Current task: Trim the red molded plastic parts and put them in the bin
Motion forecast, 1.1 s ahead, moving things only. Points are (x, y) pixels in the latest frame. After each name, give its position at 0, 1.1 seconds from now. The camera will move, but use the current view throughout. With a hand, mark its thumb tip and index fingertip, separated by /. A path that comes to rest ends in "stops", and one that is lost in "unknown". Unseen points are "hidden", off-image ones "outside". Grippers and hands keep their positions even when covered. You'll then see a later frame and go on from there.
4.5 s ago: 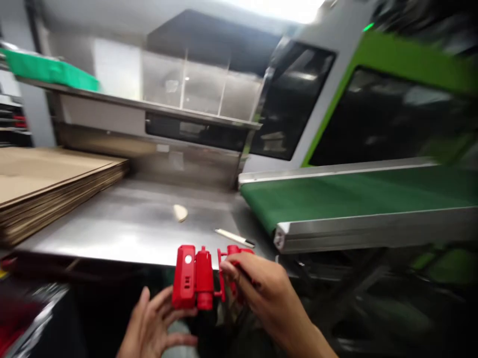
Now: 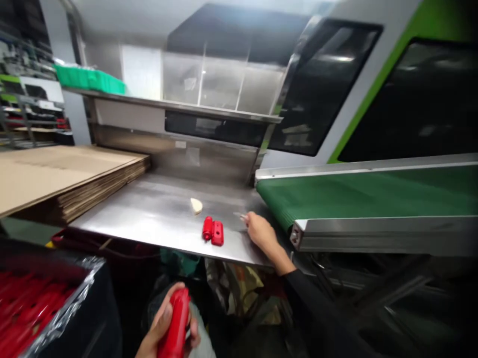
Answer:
red molded plastic part: (176, 324) (172, 336)
slim trimming knife: (243, 217) (188, 341)
right hand: (244, 217)/(246, 222) outside/(187, 318)

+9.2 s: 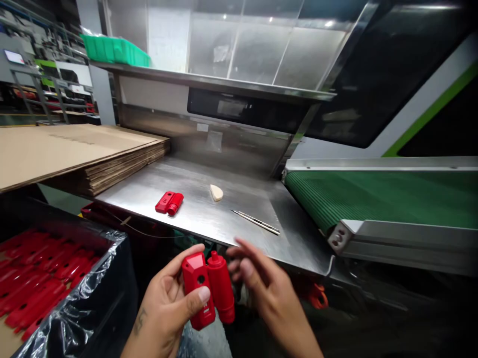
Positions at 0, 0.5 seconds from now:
red molded plastic part: (208, 288) (197, 296)
left hand: (210, 282)/(200, 245) (182, 256)/(201, 247)
right hand: (241, 251)/(236, 233) (214, 294)/(204, 276)

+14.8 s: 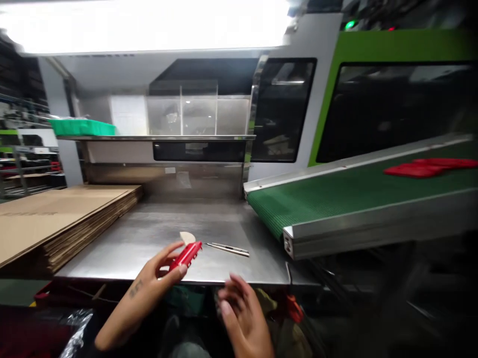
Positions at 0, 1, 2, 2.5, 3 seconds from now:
red molded plastic part: (185, 258) outside outside outside outside
cream wedge-shaped pad: (187, 237) (187, 237) (187, 312) (167, 338) outside
left hand: (184, 264)/(184, 245) (103, 339)/(136, 310) (105, 353)/(147, 320) (98, 348)/(126, 320) (113, 334)/(128, 328)

